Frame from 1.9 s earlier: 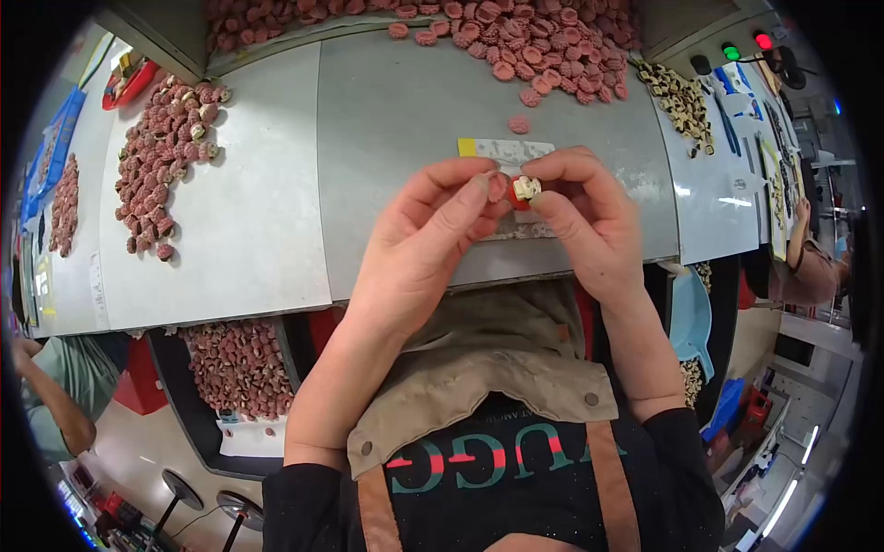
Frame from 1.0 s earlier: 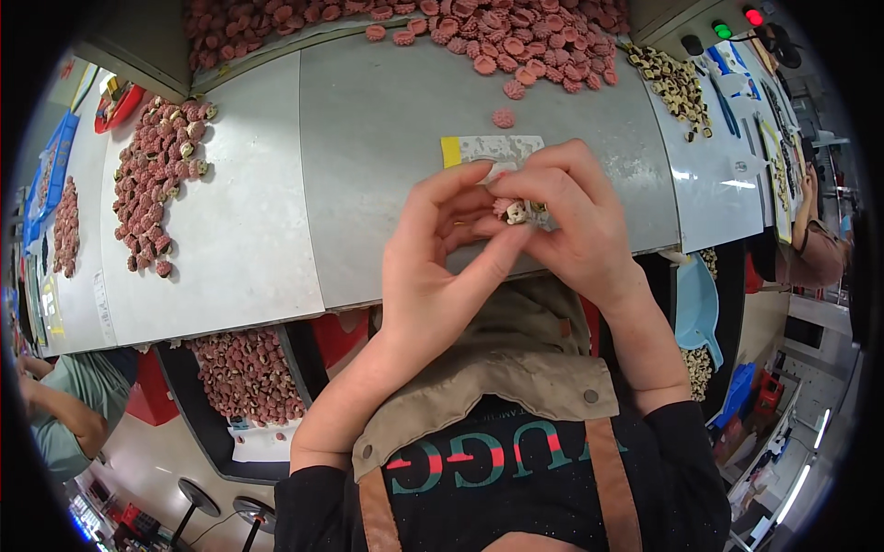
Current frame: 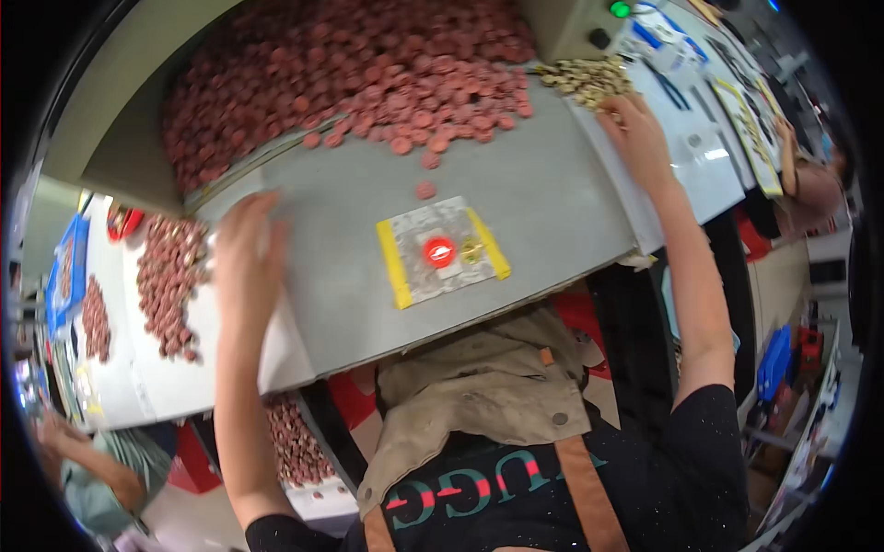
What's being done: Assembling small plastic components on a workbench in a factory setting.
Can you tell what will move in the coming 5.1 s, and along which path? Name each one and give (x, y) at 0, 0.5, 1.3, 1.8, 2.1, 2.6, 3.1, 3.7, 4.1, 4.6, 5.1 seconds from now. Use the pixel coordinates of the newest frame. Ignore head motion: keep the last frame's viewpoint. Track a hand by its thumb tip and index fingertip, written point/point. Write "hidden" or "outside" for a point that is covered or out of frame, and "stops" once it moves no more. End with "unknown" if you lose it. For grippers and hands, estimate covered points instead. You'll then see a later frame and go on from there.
pink textured plastic cap: hidden hidden (373, 272) (363, 272) (362, 273) (368, 275) (372, 275) (388, 277) (404, 290) (408, 286) hidden
cream and brown plastic piece: hidden (558, 159) (512, 209) (513, 210) (436, 254) (428, 255) (428, 252) (399, 279) (417, 291) (418, 287) hidden
left hand: (276, 225)/(273, 195) (372, 169)/(369, 157) (372, 285)/(364, 248) (341, 281)/(357, 243) (339, 282)/(353, 244) (348, 286)/(361, 250) (353, 286)/(363, 247) (379, 297)/(381, 263) (403, 302)/(368, 249) (423, 298)/(386, 250) (301, 279)/(295, 259)
right hand: (605, 114)/(608, 107) (563, 166)/(557, 150) (522, 217)/(519, 200) (527, 219)/(518, 204) (456, 260)/(441, 241) (444, 262)/(430, 246) (446, 256)/(433, 242) (412, 291)/(404, 266) (410, 306)/(395, 271) (422, 291)/(413, 275) (537, 232)/(528, 212)

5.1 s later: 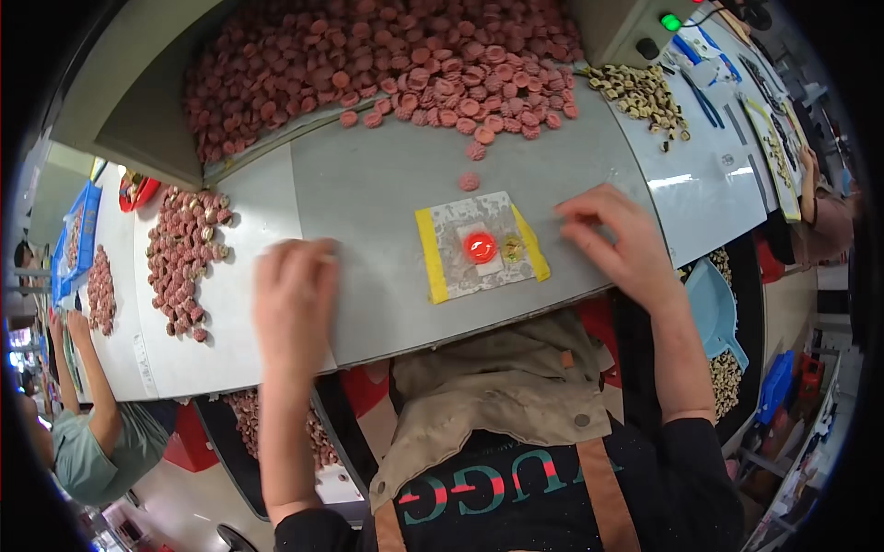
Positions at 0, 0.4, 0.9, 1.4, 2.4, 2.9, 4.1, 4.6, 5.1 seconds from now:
pink textured plastic cap: (470, 181) (458, 196) (441, 219) (422, 245) (422, 253) (424, 251) (461, 272) (421, 271) (420, 265)
cream and brown plastic piece: hidden hidden hidden (546, 191) (465, 251) (469, 248) (466, 278) (429, 277) (426, 269)
left hand: (324, 266)/(319, 244) (457, 189)/(453, 156) (369, 238)/(372, 213) (397, 257)/(414, 226) (388, 265)/(407, 224) (388, 264)/(407, 226) (461, 288)/(419, 230) (431, 283)/(404, 240) (428, 275)/(422, 246)
right hand: (574, 233)/(566, 212) (615, 109)/(617, 99) (603, 145)/(601, 131) (556, 197)/(547, 179) (486, 254)/(469, 241) (487, 253)/(473, 238) (455, 286)/(449, 263) (465, 277)/(467, 250) (686, 51)/(680, 49)

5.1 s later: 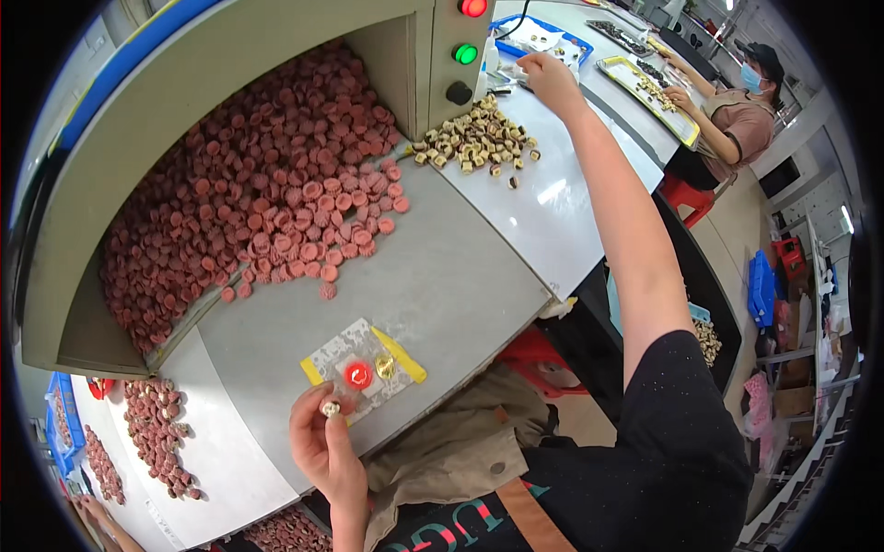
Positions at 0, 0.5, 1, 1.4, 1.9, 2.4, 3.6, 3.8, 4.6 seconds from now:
pink textured plastic cap: (329, 403) (333, 409) (335, 408) (340, 406) (348, 406) (355, 406) hidden hidden hidden
cream and brown plastic piece: (330, 408) (335, 414) (337, 414) (345, 410) (352, 410) (359, 409) hidden hidden hidden
crumpled white tissue: hidden hidden (526, 37) (465, 100) (372, 387) (430, 177) stops
left hand: (334, 413)/(320, 391) (332, 416)/(321, 396) (338, 417)/(324, 395) (353, 416)/(336, 393) (374, 423)/(325, 385) (362, 414)/(355, 392) (182, 471)/(168, 465) (180, 463)/(164, 456) (231, 286)/(231, 265)
right hand: (526, 63)/(521, 63) (524, 58)/(519, 58) (525, 46)/(532, 47) (475, 103)/(464, 97) (352, 416)/(339, 406) (425, 160)/(426, 147) outside outside (620, 159)/(634, 152)

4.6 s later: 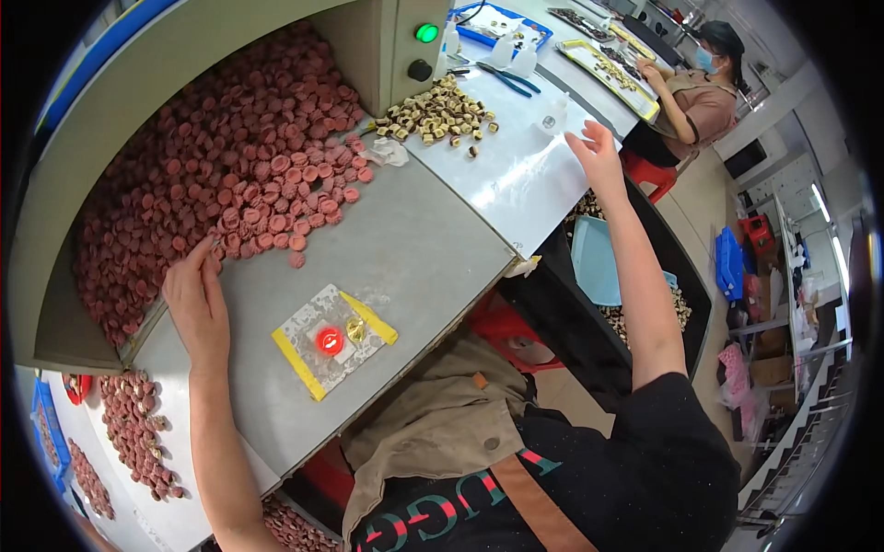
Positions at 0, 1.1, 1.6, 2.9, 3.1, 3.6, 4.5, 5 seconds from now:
translucent glue squeeze bottle: (552, 119) (390, 323) (387, 317) (388, 316) (388, 314) (476, 190) (545, 114) (545, 114)
cream and brown plastic piece: hidden hidden hidden hidden hidden hidden (472, 150) (397, 242)
left hand: (208, 265)/(208, 244) (225, 271)/(224, 254) (225, 269)/(225, 252) (230, 269)/(230, 254) (225, 271)/(225, 257) (221, 269)/(220, 251) (222, 258)/(218, 247) (239, 307)/(230, 294)
right hand: (569, 134)/(583, 128) (401, 343)/(398, 304) (403, 336)/(393, 302) (404, 338)/(392, 301) (400, 338)/(393, 303) (467, 215)/(462, 183) (473, 158)/(473, 145) (409, 251)/(399, 236)

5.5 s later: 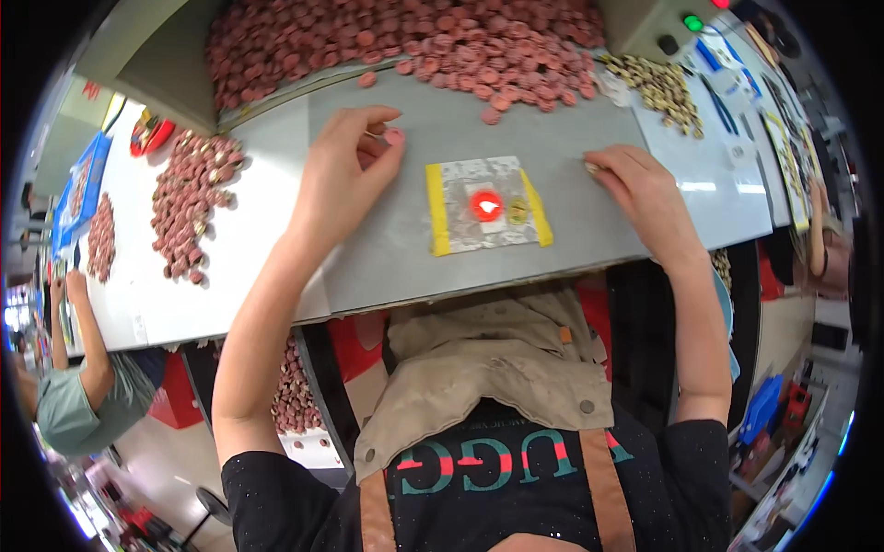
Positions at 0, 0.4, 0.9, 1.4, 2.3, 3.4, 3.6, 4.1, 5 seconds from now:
pink textured plastic cap: (392, 137) (398, 191) (432, 209) (450, 214) (463, 233) hidden hidden hidden hidden
cream and brown plastic piece: (591, 166) (562, 179) (487, 202) (462, 210) (473, 236) hidden hidden hidden hidden
pink textured plastic cap: (490, 116) (490, 116) (490, 116) (490, 116) (490, 116) hidden hidden hidden (454, 208)
cream and brown plastic piece: hidden hidden hidden hidden hidden (604, 154) (595, 164) (600, 170) (500, 200)
left hand: (399, 144)/(397, 124) (406, 203)/(400, 170) (414, 215)/(431, 187) (425, 217)/(441, 196) (475, 252)/(438, 190) (487, 125)/(489, 105) (447, 122)/(449, 102) (402, 191)/(424, 166) (422, 208)/(440, 184)
right hand: (606, 175)/(600, 159) (578, 180)/(569, 167) (505, 206)/(494, 192) (475, 219)/(466, 194) (473, 247)/(464, 219) (617, 162)/(623, 150) (604, 179)/(609, 163) (609, 177)/(606, 159) (503, 213)/(497, 193)

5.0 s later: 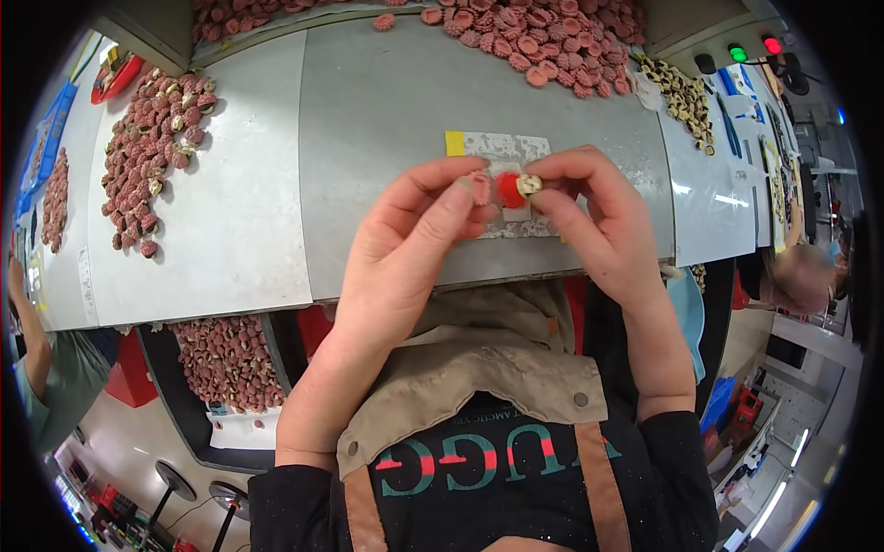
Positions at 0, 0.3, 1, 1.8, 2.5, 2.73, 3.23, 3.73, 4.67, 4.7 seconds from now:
pink textured plastic cap: (478, 188) (490, 195) (514, 227) (460, 190) (235, 110) (195, 103) stops
cream and brown plastic piece: (528, 185) (501, 199) (523, 233) (471, 186) (241, 110) (199, 104) stops
pink textured plastic cap: (384, 22) (384, 22) (384, 22) (384, 22) (384, 22) (380, 35) (370, 71) (359, 121) hidden hidden
cream and brown plastic piece: hidden hidden hidden hidden hidden hidden (606, 186) (611, 182) (592, 165) (595, 168)
left hand: (455, 187)/(471, 159) (474, 200)/(489, 176) (507, 230)/(477, 152) (452, 203)/(452, 168) (233, 109)/(223, 87) (386, 43)/(381, 15) (365, 46)/(356, 37) (368, 131)/(360, 114) (489, 251)/(495, 217) (497, 261)/(505, 230)
right hand: (540, 204)/(537, 180) (513, 216)/(517, 184) (498, 253)/(510, 208) (591, 203)/(605, 156) (692, 142)/(695, 132) (690, 145)/(688, 133) (609, 192)/(608, 176) (610, 185)/(612, 176) (600, 179)/(600, 149) (599, 178)/(599, 147)

